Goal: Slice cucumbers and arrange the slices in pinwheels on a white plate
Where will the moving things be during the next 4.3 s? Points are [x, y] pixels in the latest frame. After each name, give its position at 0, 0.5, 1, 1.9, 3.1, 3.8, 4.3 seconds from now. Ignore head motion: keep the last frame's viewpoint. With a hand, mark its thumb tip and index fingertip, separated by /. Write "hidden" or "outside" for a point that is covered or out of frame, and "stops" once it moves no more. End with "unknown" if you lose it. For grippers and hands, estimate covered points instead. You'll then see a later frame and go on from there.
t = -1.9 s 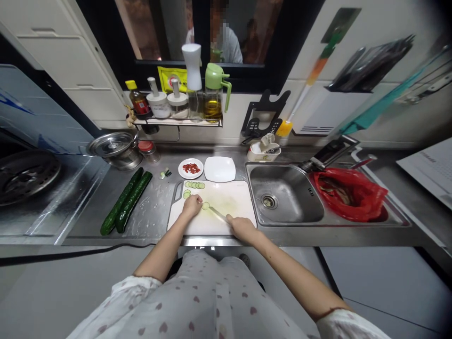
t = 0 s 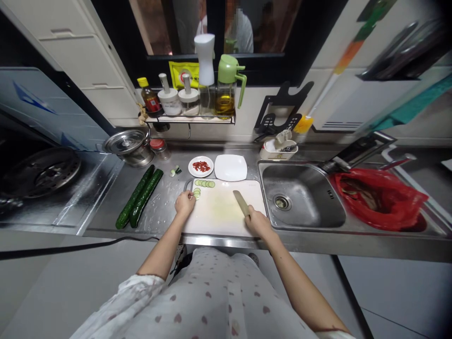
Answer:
kitchen knife: [243, 205] [242, 206] [242, 205] [242, 205] [231, 221] [229, 218] [226, 215]
cucumber slice: [212, 185] [212, 185] [212, 185] [221, 203] [217, 205] stops
left hand: [193, 197]/[193, 194] [209, 187]/[209, 181] [209, 186]/[212, 183] [219, 202]/[224, 205] [216, 207]/[216, 201] stops
right hand: [249, 216]/[248, 212] [249, 217]/[247, 211] [249, 218]/[247, 211] [249, 218]/[247, 211] [241, 231]/[238, 225] [239, 232]/[234, 224] [235, 225]/[230, 219]

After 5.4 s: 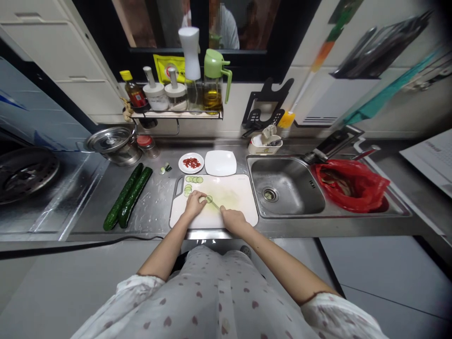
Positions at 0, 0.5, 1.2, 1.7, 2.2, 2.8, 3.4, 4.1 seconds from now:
kitchen knife: [218, 208] [218, 205] [227, 212] [238, 194] stops
cucumber slice: [209, 199] [210, 199] [210, 199] [209, 199] [198, 197] [187, 194] stops
right hand: [228, 216]/[223, 212] [227, 212]/[223, 209] [238, 219]/[234, 215] [243, 205]/[243, 202] stops

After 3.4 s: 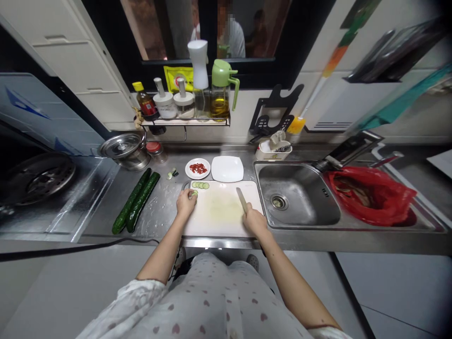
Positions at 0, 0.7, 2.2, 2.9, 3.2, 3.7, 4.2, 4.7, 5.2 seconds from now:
kitchen knife: [243, 202] [243, 202] [228, 217] [227, 215] [225, 213] [223, 211] [223, 211] [222, 210] [229, 213]
cucumber slice: [206, 186] [207, 186] [214, 204] stops
left hand: [194, 195]/[193, 192] [205, 187]/[205, 183] [209, 201]/[210, 202] stops
right hand: [247, 214]/[247, 209] [247, 214]/[247, 208] [238, 227]/[235, 222] [238, 226]/[233, 221] [238, 224]/[231, 218] [235, 221]/[228, 216] [235, 222]/[229, 217] [233, 216]/[228, 214] [242, 224]/[236, 219]

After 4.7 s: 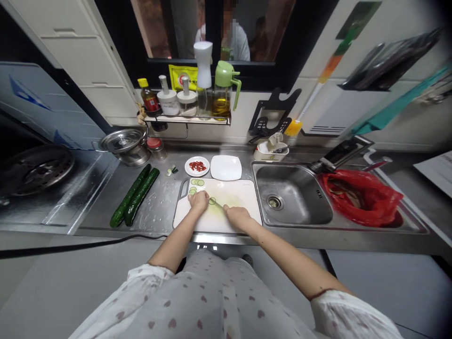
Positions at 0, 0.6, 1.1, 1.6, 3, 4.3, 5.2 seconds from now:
kitchen knife: [220, 206] [227, 210] [244, 199] [243, 198] [243, 199] [226, 212] [225, 210]
cucumber slice: [212, 201] [212, 201] [213, 203] [192, 201] hidden [190, 200] [190, 200]
cucumber slice: [201, 183] [201, 183] [201, 183] [201, 183] [201, 182] [211, 201] [212, 200]
left hand: [208, 197]/[208, 199] [208, 197]/[209, 199] [211, 202]/[211, 202] [190, 201]/[188, 201] [200, 184]/[201, 180] [207, 198]/[208, 199] [206, 197]/[207, 198]
right hand: [231, 212]/[226, 210] [240, 220]/[234, 215] [249, 211]/[249, 207] [248, 211]/[247, 205] [248, 211]/[246, 205] [238, 223]/[233, 218] [238, 219]/[231, 215]

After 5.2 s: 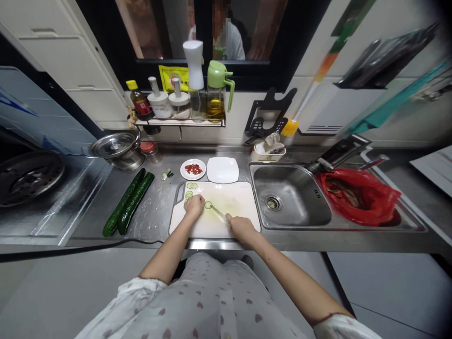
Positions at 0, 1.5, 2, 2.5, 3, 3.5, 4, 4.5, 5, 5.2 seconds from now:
kitchen knife: [222, 215] [219, 212] [217, 210] [217, 209] [223, 213] [239, 208] [237, 203] stops
cucumber slice: [208, 204] [209, 205] [208, 205] [208, 205] [208, 205] [209, 205] [209, 206] [193, 213] [186, 211] [186, 211]
left hand: [203, 201]/[204, 202] [203, 201]/[203, 202] [203, 201]/[203, 202] [203, 202]/[203, 202] [202, 202]/[203, 202] [206, 202]/[205, 200] [207, 205]/[207, 204] [192, 211]/[190, 211] [183, 209]/[184, 209] [183, 210]/[183, 210]
right hand: [235, 224]/[228, 220] [229, 219]/[223, 215] [228, 215]/[223, 213] [227, 213]/[223, 212] [237, 224]/[230, 218] [243, 220]/[242, 214] [242, 216]/[241, 210] stops

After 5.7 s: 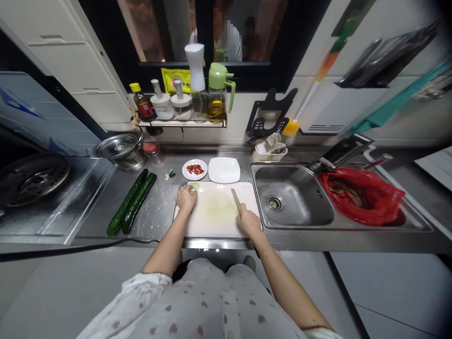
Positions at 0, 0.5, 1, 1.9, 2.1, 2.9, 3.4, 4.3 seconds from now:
kitchen knife: [237, 202] [237, 202] [237, 203] [227, 219] [226, 218] [223, 218] stops
cucumber slice: [195, 186] [196, 187] [212, 201] [213, 207] stops
left hand: [194, 191]/[192, 187] [195, 188]/[194, 184] [208, 200]/[208, 198] stops
right hand: [242, 216]/[241, 210] [242, 216]/[241, 210] [242, 216]/[241, 209] [235, 228]/[233, 225] [234, 228]/[232, 224] [235, 233]/[229, 225] [233, 229]/[229, 223] [232, 228]/[227, 222]

